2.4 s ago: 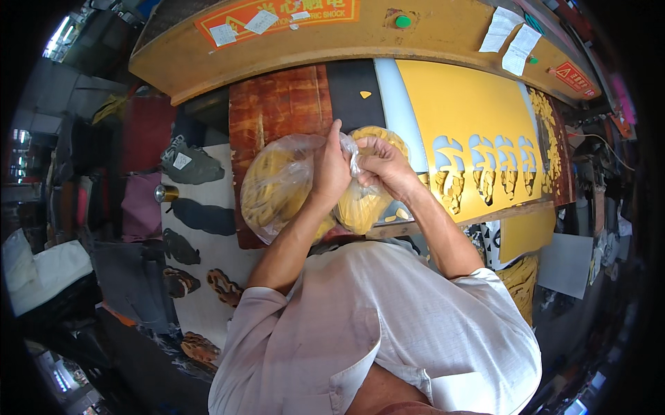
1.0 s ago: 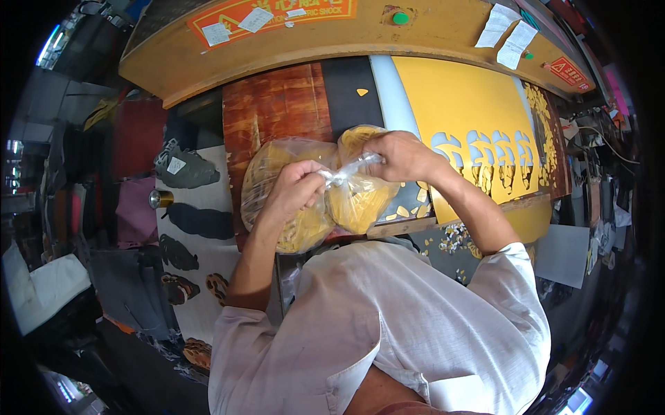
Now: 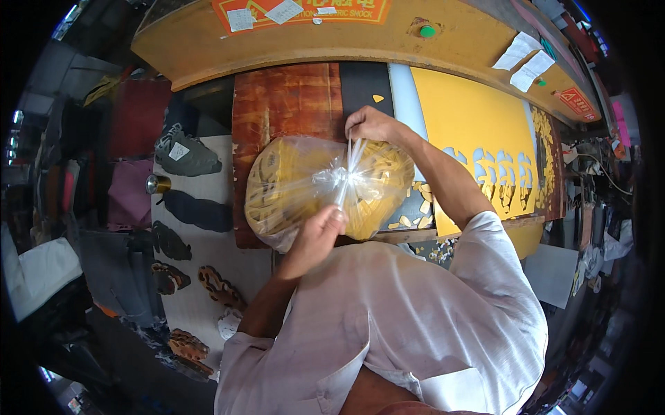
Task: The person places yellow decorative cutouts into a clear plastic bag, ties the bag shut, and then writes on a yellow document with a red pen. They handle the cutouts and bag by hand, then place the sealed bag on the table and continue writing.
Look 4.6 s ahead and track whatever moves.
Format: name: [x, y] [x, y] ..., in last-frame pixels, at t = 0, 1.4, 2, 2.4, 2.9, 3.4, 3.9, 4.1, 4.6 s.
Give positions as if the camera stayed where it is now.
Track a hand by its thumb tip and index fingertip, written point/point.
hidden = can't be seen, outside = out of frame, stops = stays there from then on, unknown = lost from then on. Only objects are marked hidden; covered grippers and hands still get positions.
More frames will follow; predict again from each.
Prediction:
left hand: [338, 211]/[341, 217] [343, 138]/[342, 147] [354, 173]/[355, 174] [333, 173]/[341, 172] [335, 166]/[329, 166] [328, 154]/[335, 162] [342, 182]/[346, 196] [318, 159]/[325, 170] [315, 164]/[319, 173]
right hand: [353, 137]/[350, 138] [383, 166]/[375, 155] [351, 156]/[341, 151] [342, 163]/[329, 163] [333, 158]/[330, 160] [348, 167]/[335, 160] [317, 158]/[309, 156] [326, 155]/[318, 156] [326, 167]/[330, 168]

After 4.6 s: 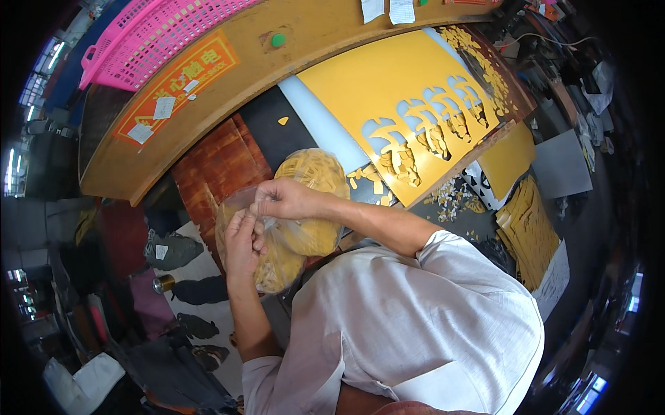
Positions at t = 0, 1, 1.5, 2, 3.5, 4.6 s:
metal cutting die: hidden hidden hidden hidden [464, 64] [409, 143]
left hand: [249, 212]/[257, 217] [270, 196]/[287, 204] [298, 200]/[301, 202] [297, 256]/[296, 246] [432, 180]/[430, 185] [400, 263]/[398, 260]
right hand: [255, 210]/[262, 208] [334, 159]/[334, 161] [346, 203]/[355, 203] [360, 231]/[360, 231] [461, 74]/[471, 70] [431, 109]/[380, 133]

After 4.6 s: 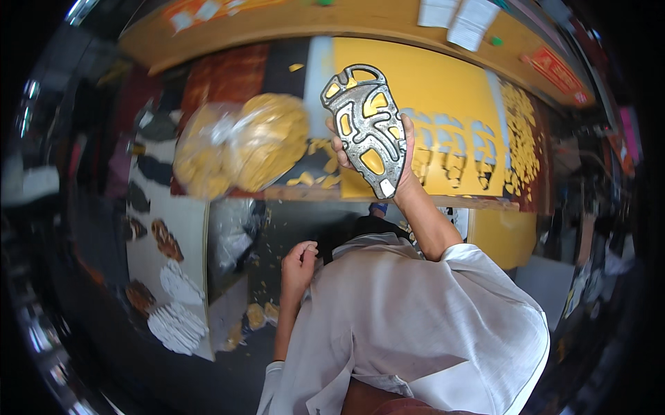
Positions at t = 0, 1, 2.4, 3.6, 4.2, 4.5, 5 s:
metal cutting die: [366, 130] [129, 255] [131, 269] [138, 258] stops
left hand: [311, 247]/[314, 244] [241, 300]/[246, 296] [212, 317]/[217, 313] [240, 326]/[245, 321] [179, 336]/[181, 330] [112, 378]/[109, 371] [132, 253]/[130, 236]
right hand: [410, 112]/[343, 106] [133, 217]/[130, 242] [129, 243]/[134, 255] [142, 260]/[134, 244] [211, 256]/[215, 250] [236, 275]/[242, 270] [297, 256]/[300, 250]

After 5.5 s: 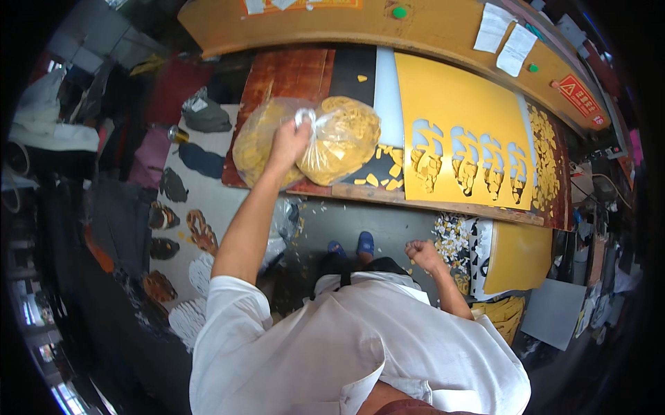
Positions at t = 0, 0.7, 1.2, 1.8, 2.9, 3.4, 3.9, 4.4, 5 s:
wooden drawer: hidden hidden [246, 324] [246, 324] [262, 320] [275, 318] [278, 321] [268, 327] [268, 327]
left hand: [307, 120]/[308, 127] [193, 187]/[214, 187] unknown
right hand: [405, 250]/[405, 251] [368, 224]/[366, 218] [337, 203]/[328, 202] [335, 247]/[332, 241] [342, 287]/[341, 280] [339, 285]/[337, 280] [329, 292]/[327, 286] [340, 291]/[340, 284] [355, 281]/[356, 276]

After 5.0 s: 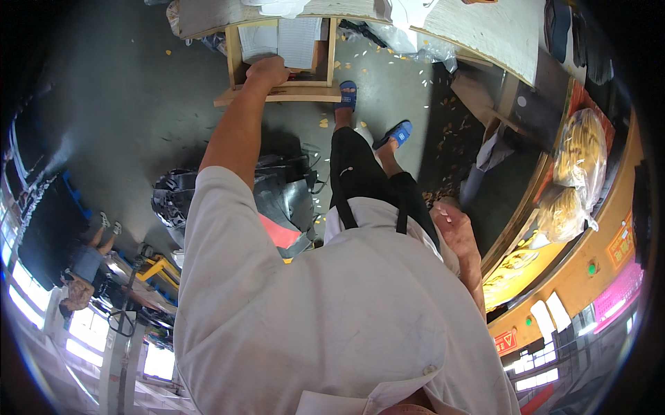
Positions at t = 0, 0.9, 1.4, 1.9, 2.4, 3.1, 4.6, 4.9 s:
white and yellow form pad: hidden hidden hidden hidden hidden [637, 246] [585, 309] [548, 290]
red pen: hidden hidden hidden hidden hidden hidden [565, 353] [544, 312]
left hand: [287, 70]/[279, 69] [275, 89]/[269, 88] [303, 64]/[290, 55] [409, 121]/[407, 115] [426, 128]/[416, 128] [422, 82]/[409, 83] [469, 108]/[466, 111] [552, 194]/[550, 194]
right hand: [437, 215]/[436, 207] [447, 220]/[446, 210] [481, 229]/[476, 218] [615, 330]/[615, 327] [618, 279]/[616, 278] [623, 264]/[622, 262] [573, 345]/[574, 340] [548, 305]/[545, 299]

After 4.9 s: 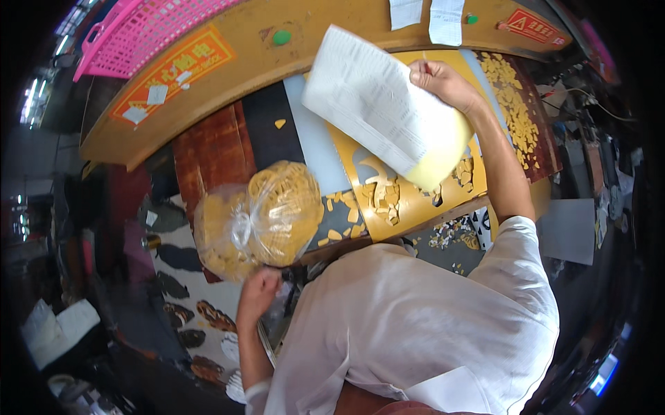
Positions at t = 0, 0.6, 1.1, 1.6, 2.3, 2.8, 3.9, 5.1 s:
white and yellow form pad: [382, 107] [388, 154] [363, 145] [367, 142] stops
red pen: [425, 68] [398, 117] [379, 150] [406, 146] [461, 124] [478, 18] [412, 136] [447, 45]
left hand: [276, 279]/[277, 284] [363, 165]/[367, 164] [349, 161]/[351, 155] [359, 168]/[344, 157] [378, 164]/[368, 147] [370, 164]/[363, 150] [397, 125]/[398, 127] [384, 160]/[387, 163]
right hand: [405, 79]/[405, 83] [434, 88]/[425, 81] [376, 162]/[371, 151] [404, 151]/[394, 139] [445, 123]/[434, 129] [456, 8]/[456, 5] [425, 127]/[416, 135] [428, 42]/[420, 46]

